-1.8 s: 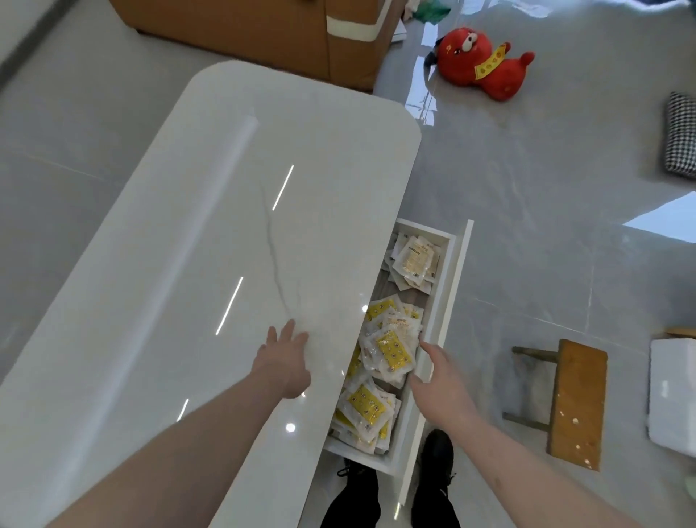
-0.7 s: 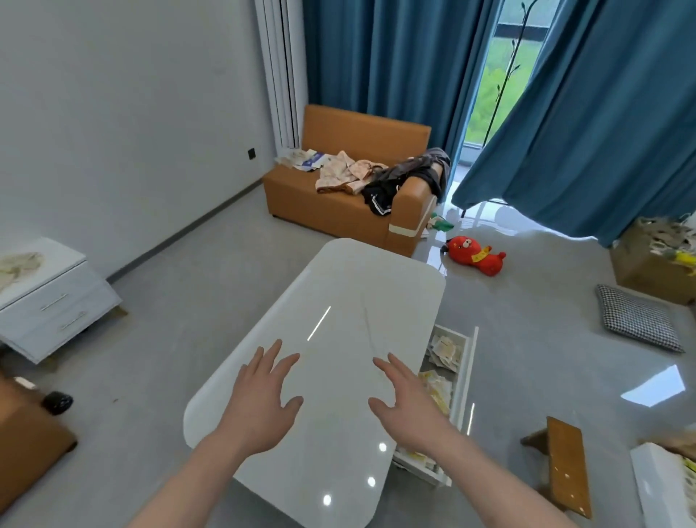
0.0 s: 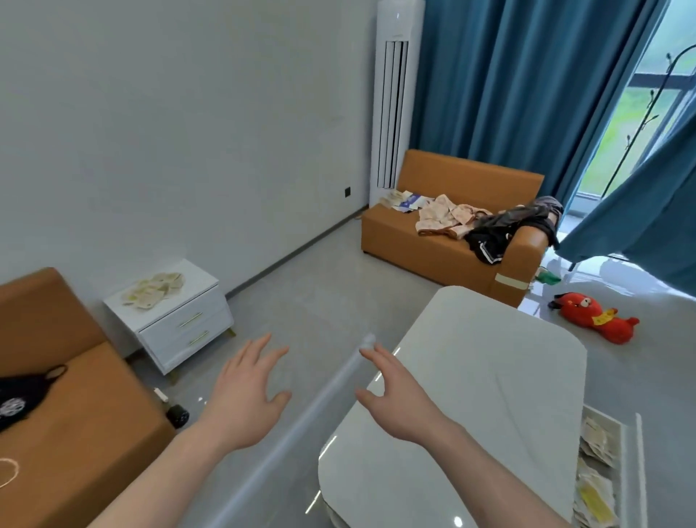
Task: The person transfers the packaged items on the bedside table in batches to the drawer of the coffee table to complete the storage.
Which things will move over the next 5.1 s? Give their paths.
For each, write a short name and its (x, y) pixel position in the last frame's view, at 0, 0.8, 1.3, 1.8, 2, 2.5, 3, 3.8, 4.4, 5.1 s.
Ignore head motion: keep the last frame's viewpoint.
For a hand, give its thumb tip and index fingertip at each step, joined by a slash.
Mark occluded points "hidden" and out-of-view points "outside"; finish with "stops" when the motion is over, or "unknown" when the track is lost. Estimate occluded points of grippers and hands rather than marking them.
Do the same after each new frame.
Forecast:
large bunch of beige and yellow snack packets: hidden hidden hidden (163, 280) (163, 280) (163, 280) (163, 280) (175, 271) (174, 284) (183, 273)
left hand: (290, 386)/(285, 342) (160, 283)/(152, 261) (166, 232)/(162, 220) (149, 238)/(142, 233) (138, 243)/(130, 241) (133, 259)/(128, 258) (151, 293)/(135, 280) (148, 290)/(140, 283) (151, 293)/(146, 288) (143, 294)/(139, 295)
right hand: (359, 387)/(361, 345) (220, 258)/(220, 241) (214, 225)/(218, 214) (199, 214)/(199, 209) (185, 215)/(186, 212) (166, 239)/(168, 238) (156, 271)/(168, 267) (178, 268)/(176, 267) (177, 277)/(180, 274) (184, 269)/(184, 269)

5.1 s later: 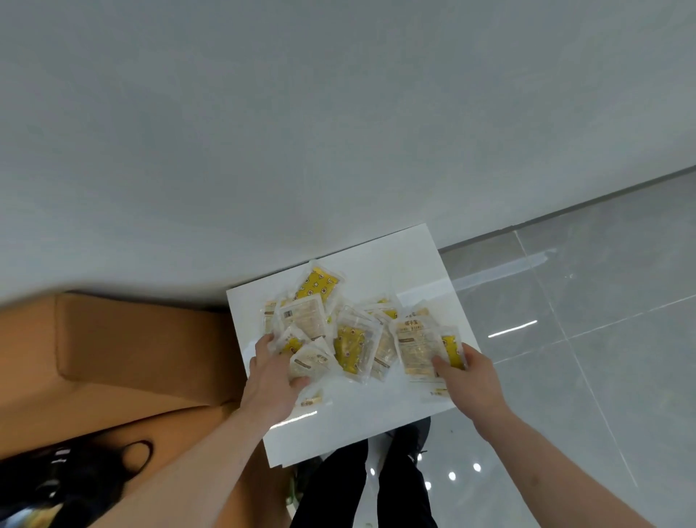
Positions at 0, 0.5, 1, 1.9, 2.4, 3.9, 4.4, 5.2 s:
small bunch of beige and yellow snack packets: (309, 357) (329, 369) outside hidden hidden hidden hidden outside
large bunch of beige and yellow snack packets: (424, 347) (456, 396) outside hidden hidden hidden hidden hidden
left hand: (310, 374)/(300, 348) (325, 397)/(310, 386) outside unknown
right hand: (436, 356)/(433, 349) (475, 413)/(468, 401) outside unknown

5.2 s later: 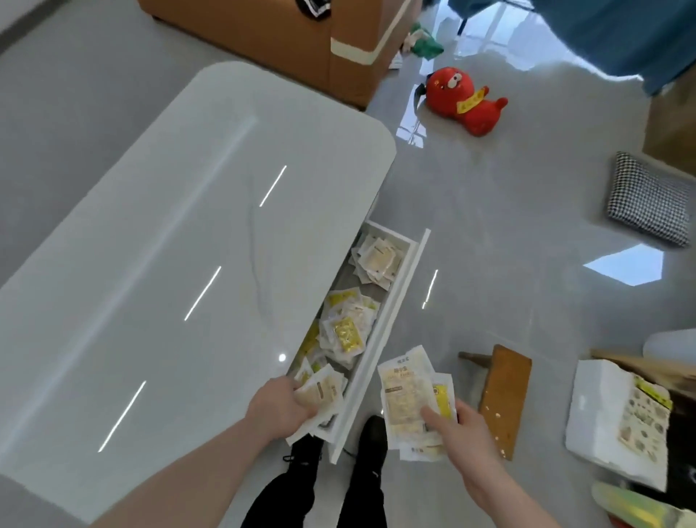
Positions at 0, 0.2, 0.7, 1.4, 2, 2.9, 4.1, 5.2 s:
small bunch of beige and yellow snack packets: (320, 396) (325, 386) (319, 401) (327, 382) (317, 381) (317, 381) (317, 381) hidden
large bunch of beige and yellow snack packets: (414, 403) (399, 372) (404, 385) (396, 377) (373, 348) (366, 352) (326, 347) hidden
left hand: (322, 408)/(306, 404) (326, 397)/(313, 399) (318, 414)/(315, 411) (322, 383)/(323, 383) (308, 318)/(296, 275) (289, 348)/(280, 286) (276, 347)/(281, 301) outside
right hand: (426, 407)/(423, 395) (408, 378)/(405, 371) (413, 389)/(411, 380) (403, 379)/(400, 370) (379, 349)/(377, 344) (364, 341)/(366, 349) (345, 363)/(354, 341) outside/(63, 526)

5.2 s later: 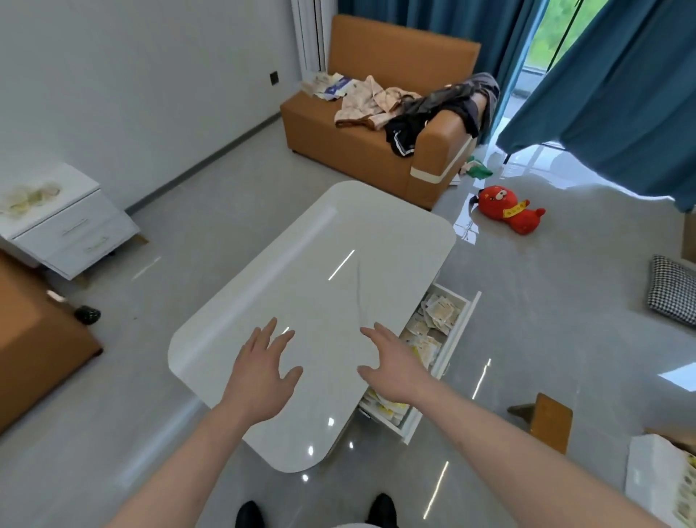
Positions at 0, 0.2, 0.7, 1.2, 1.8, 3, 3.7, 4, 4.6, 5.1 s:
bunch of snack packets with beige QR-code packet on top: hidden hidden hidden hidden (16, 199) (16, 199) (16, 199) (16, 198) outside outside
bunch of snack packets with yellow patterned packet on top: hidden hidden hidden hidden (39, 195) (39, 195) (39, 195) (39, 195) (50, 183) (48, 183)
left hand: (298, 365)/(290, 328) (223, 359)/(215, 322) (17, 332)/(17, 297) outside outside outside (6, 186)/outside (19, 197)/(0, 205) outside/(1, 188) outside
right hand: (360, 365)/(364, 325) (291, 355)/(298, 313) (101, 326)/(121, 285) (37, 237)/(53, 209) outside outside (24, 177)/(48, 174) (32, 191)/(63, 185) (49, 179)/(56, 180) (50, 178)/(52, 179)

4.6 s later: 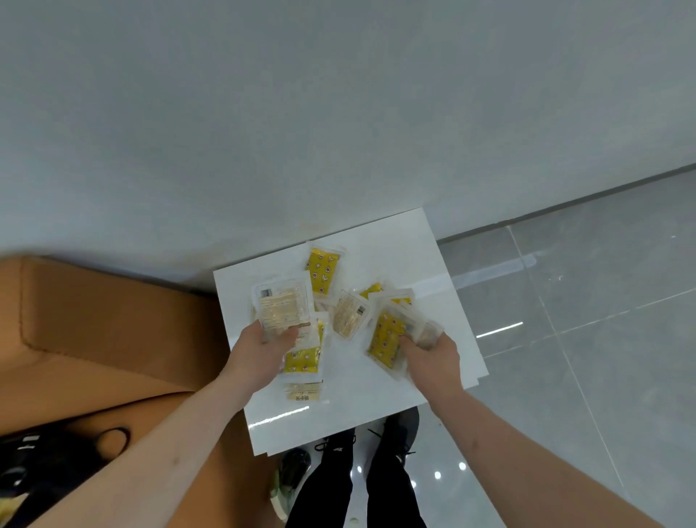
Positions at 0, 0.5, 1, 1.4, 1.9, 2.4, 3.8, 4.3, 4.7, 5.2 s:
bunch of snack packets with beige QR-code packet on top: (287, 316) (301, 332) (298, 330) (278, 334) (261, 343) outside hidden hidden hidden hidden
bunch of snack packets with yellow patterned packet on top: (396, 336) (392, 330) (391, 333) (386, 324) (411, 353) outside hidden hidden hidden hidden
left hand: (295, 326)/(294, 314) (300, 347)/(303, 320) (296, 344)/(299, 317) (272, 348)/(278, 321) (257, 358)/(266, 330) outside unknown
right hand: (404, 336)/(412, 333) (405, 327)/(406, 323) (409, 331)/(413, 324) (403, 324)/(408, 315) (433, 360)/(434, 342) outside unknown

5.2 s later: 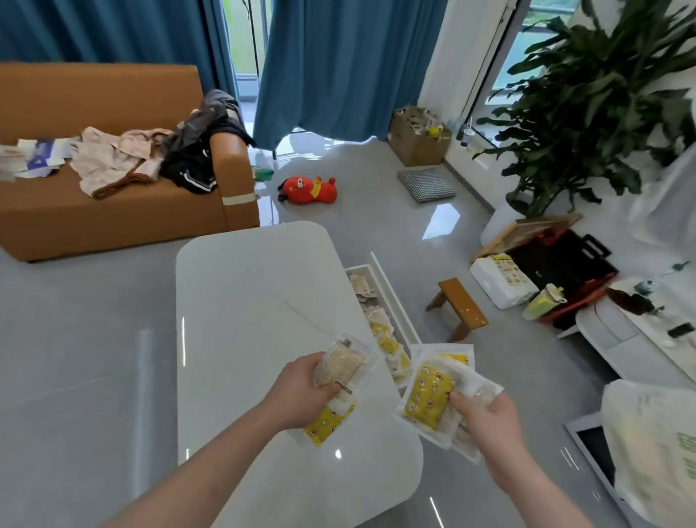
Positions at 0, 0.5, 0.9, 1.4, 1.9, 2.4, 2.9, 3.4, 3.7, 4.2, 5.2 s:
bunch of snack packets with beige QR-code packet on top: (339, 379) (391, 361) (424, 360) (416, 332) (398, 330) (369, 283) (377, 317) (379, 332) stops
bunch of snack packets with yellow patterned packet on top: (439, 395) (502, 346) (528, 316) (489, 278) (437, 287) (417, 281) (417, 286) (417, 293) (411, 298) (400, 312) (404, 323)
left hand: (337, 384)/(345, 370) (412, 361)/(415, 348) (457, 354)/(451, 342) (434, 315)/(428, 310) (407, 314)/(403, 311) (380, 274)/(378, 273) (384, 304)/(383, 303) (388, 319)/(384, 323) (378, 314)/(370, 310) (370, 338)/(338, 321) (368, 340)/(338, 320)
right hand: (453, 396)/(452, 386) (512, 345)/(511, 338) (536, 314)/(529, 306) (496, 275)/(491, 270) (439, 283)/(437, 278) (420, 278)/(416, 275) (420, 283)/(416, 280) (420, 291)/(416, 288) (414, 295)/(410, 293) (404, 311)/(406, 305) (399, 317)/(403, 319)

